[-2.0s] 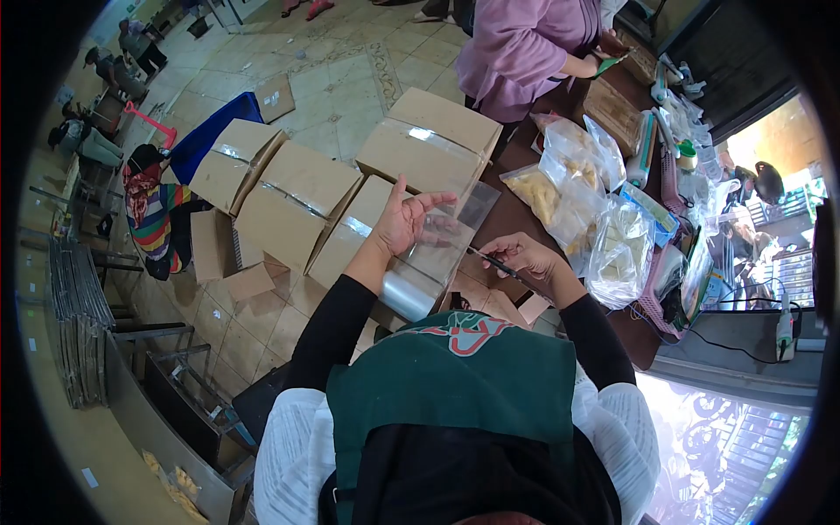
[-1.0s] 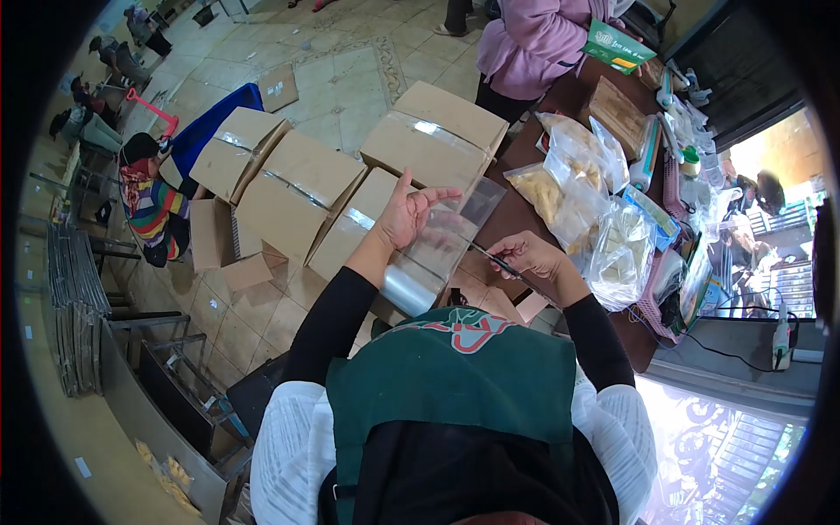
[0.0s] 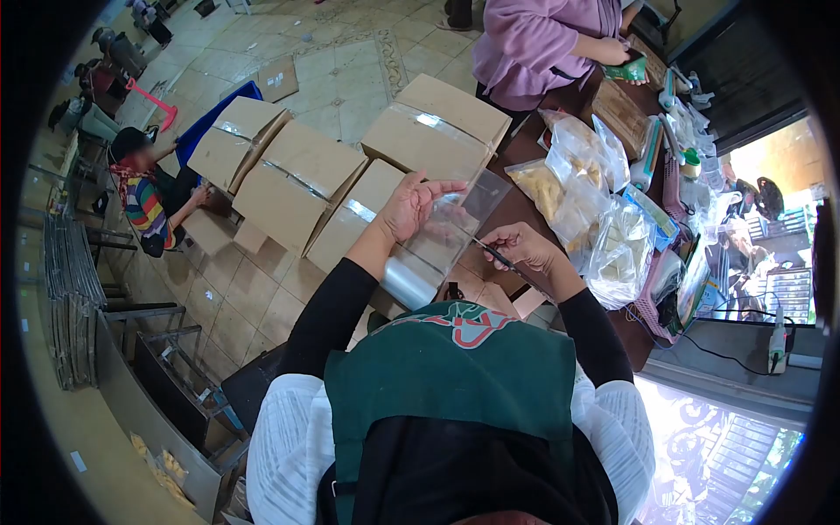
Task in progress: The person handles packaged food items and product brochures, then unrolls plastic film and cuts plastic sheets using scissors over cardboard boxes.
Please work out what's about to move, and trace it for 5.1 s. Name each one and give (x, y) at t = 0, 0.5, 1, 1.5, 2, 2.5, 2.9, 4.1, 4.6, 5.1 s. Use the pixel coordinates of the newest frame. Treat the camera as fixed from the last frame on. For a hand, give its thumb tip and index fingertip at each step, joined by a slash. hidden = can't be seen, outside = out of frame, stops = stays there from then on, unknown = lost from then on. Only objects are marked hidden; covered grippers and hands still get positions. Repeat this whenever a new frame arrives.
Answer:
black-handled scissors: (490, 251) (489, 250) (486, 248) (485, 245) (483, 246) (482, 246) (479, 246) (477, 241) (473, 240) (492, 211)
clear plastic sheet: (474, 198) (474, 199) (473, 197) (474, 198) (475, 201) (473, 201) (471, 202) (480, 209) (480, 215) (451, 191)
left hand: (423, 170)/(464, 187) (441, 232)/(467, 189) (442, 233)/(466, 187) (447, 234)/(469, 189) (449, 237)/(471, 194) (448, 239)/(470, 195) (448, 242)/(469, 196) (452, 239)/(470, 203) (454, 239)/(472, 206) (437, 209)/(446, 183)
right hand: (498, 262)/(483, 247) (497, 263)/(483, 247) (492, 264)/(478, 243) (491, 258)/(477, 241) (490, 257)/(476, 240) (489, 257)/(475, 242) (485, 258)/(471, 240) (484, 252)/(468, 239) (481, 252)/(466, 239) (499, 241)/(484, 210)

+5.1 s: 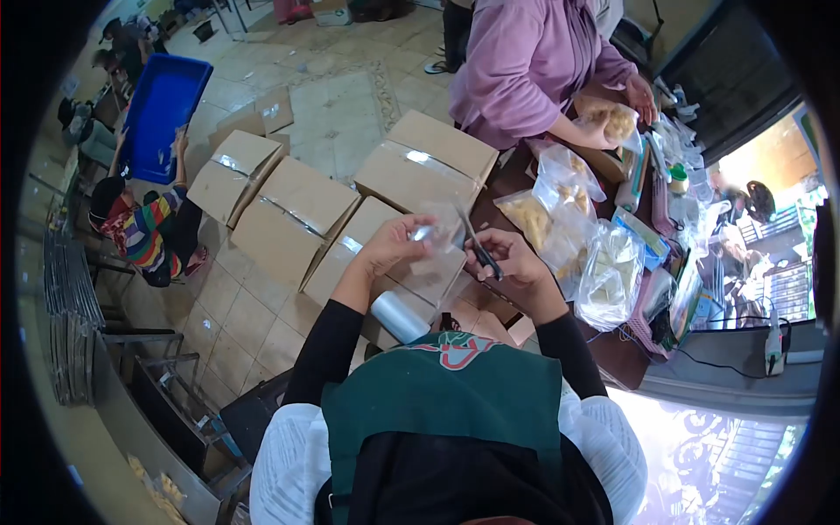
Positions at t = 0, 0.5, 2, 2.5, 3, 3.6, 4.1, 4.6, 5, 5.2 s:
black-handled scissors: (478, 247) (483, 259) (473, 314) (468, 315) (461, 310) stops
clear plastic sheet: (440, 228) (388, 239) (380, 225) stops
left hand: (426, 246)/(434, 220) (373, 240)/(365, 223) (404, 293)/(424, 257) (403, 291)/(421, 253) stops
right hand: (485, 275)/(470, 246) (482, 279)/(476, 253) (488, 329)/(469, 314) (481, 328)/(462, 314) (475, 324)/(457, 308) (474, 325)/(457, 309) (475, 325)/(457, 308) (475, 324)/(457, 307) (475, 322)/(458, 308) (468, 320)/(452, 305)

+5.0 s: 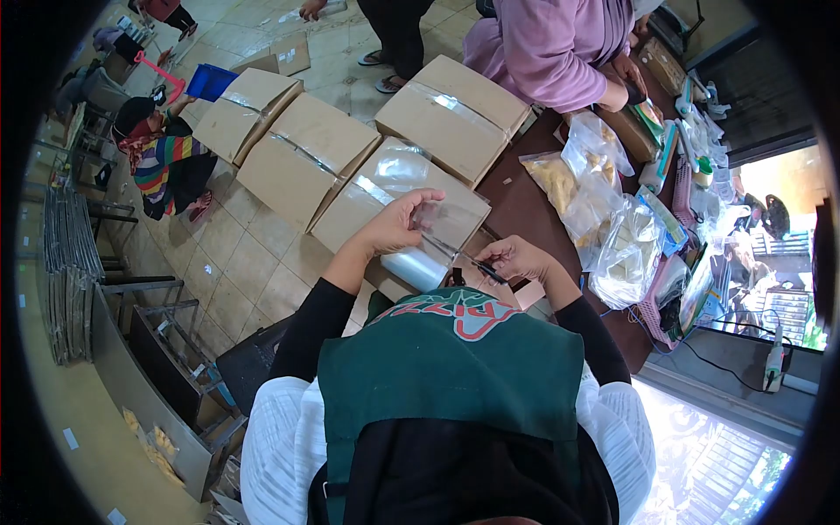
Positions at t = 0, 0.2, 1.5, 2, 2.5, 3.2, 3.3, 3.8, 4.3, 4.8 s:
black-handled scissors: (479, 265) (476, 262) (464, 256) (462, 253) (461, 253) stops
right hand: (493, 280)/(477, 263) (487, 277)/(471, 259) (479, 270)/(465, 253) (478, 270)/(464, 254) (473, 268)/(460, 248) stops

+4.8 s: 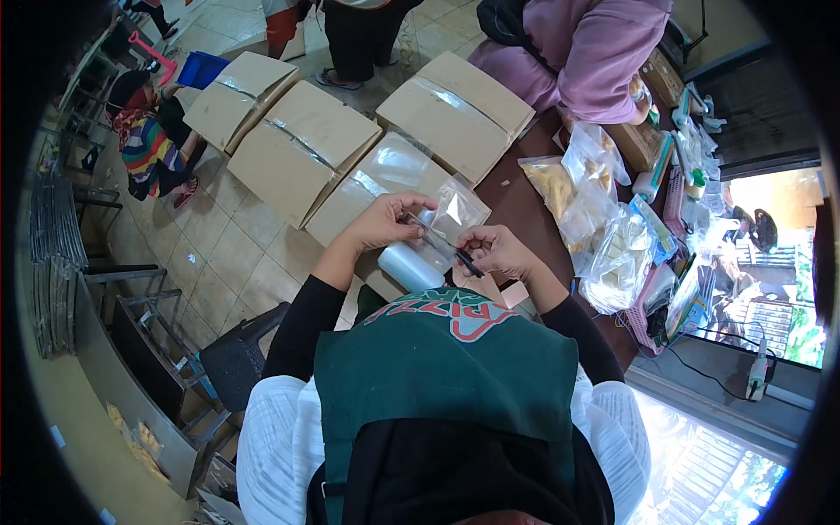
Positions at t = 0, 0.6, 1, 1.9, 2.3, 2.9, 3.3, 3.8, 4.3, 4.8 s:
black-handled scissors: (458, 252) (455, 250) (455, 250) (452, 249) (451, 249) (501, 260) (500, 270) (503, 268) (455, 273) (480, 218)
clear plastic sheet: (453, 211) (454, 211) (454, 210) (453, 209) (453, 207) (417, 173) (407, 161) stops
left hand: (423, 234)/(437, 207) (423, 237)/(438, 208) (424, 237)/(439, 208) (424, 238)/(439, 210) (424, 239)/(439, 208) (395, 179)/(394, 162) (388, 172)/(383, 159) (404, 198)/(387, 179) (413, 262)/(403, 221) (406, 263)/(411, 245)
right hand: (469, 272)/(458, 250) (464, 271)/(454, 248) (463, 271)/(455, 246) (462, 268)/(453, 246) (460, 267)/(451, 246) (512, 280)/(500, 254) (511, 288)/(498, 261) (505, 286)/(496, 252) (463, 292)/(444, 256) (482, 237)/(463, 212)

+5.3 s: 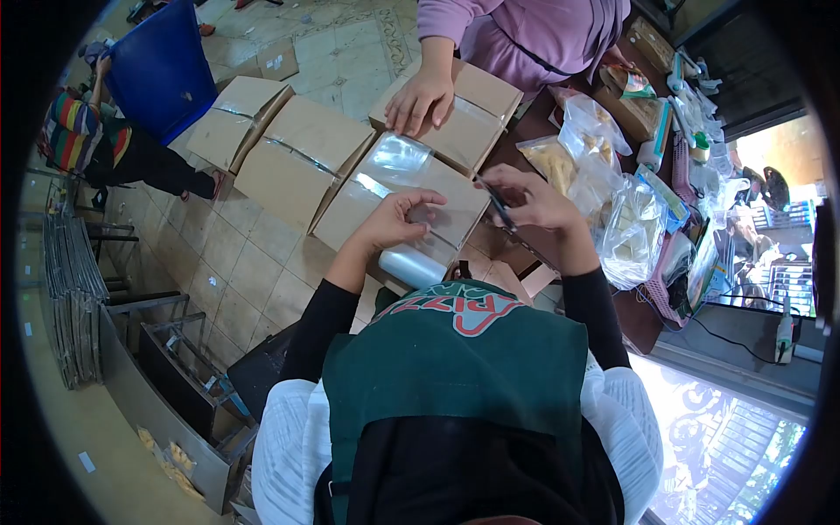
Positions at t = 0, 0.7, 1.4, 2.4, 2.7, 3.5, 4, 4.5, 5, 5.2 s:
black-handled scissors: (496, 202) (497, 247) (488, 239) (485, 241) (485, 240) (484, 238) (483, 238) (485, 238) (478, 235) (477, 235)
left hand: (425, 232)/(444, 205) (427, 230)/(441, 194) (426, 230)/(443, 190) stops
right hand: (499, 222)/(481, 184) (512, 260)/(492, 243) (504, 254)/(483, 234) (498, 253)/(478, 237) (498, 254)/(478, 236) (497, 248)/(479, 233) (498, 248)/(479, 233) (500, 247)/(481, 234) (491, 245)/(473, 232) (493, 245)/(474, 231)

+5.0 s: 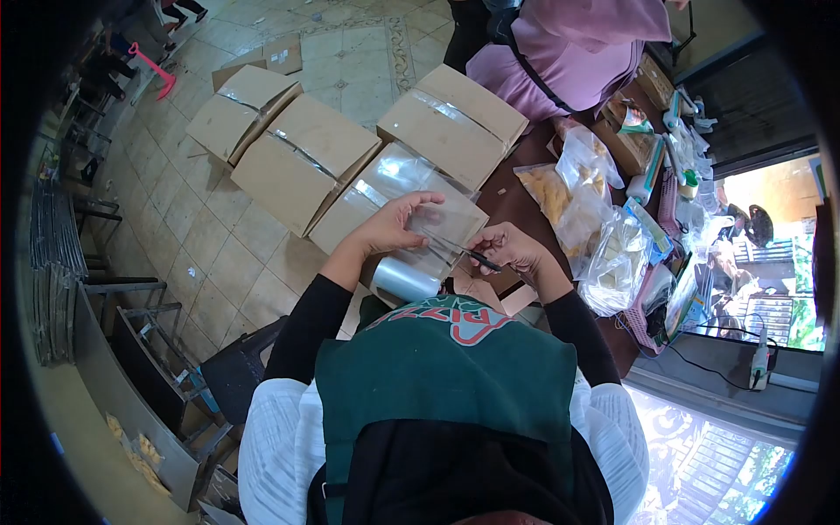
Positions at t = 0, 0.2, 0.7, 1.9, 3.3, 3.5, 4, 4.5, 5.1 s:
black-handled scissors: (475, 255) (474, 255) (469, 253) (468, 254) (460, 253) stops
left hand: (426, 245)/(445, 202) (425, 245)/(444, 201) (426, 247)/(444, 202) (433, 248)/(444, 203) (430, 246)/(441, 218) stops
right hand: (487, 266)/(470, 251) (489, 266)/(471, 251) (482, 262)/(464, 250) (478, 266)/(463, 249) (471, 263)/(455, 247) (470, 265)/(454, 248) (470, 270)/(454, 251) stops

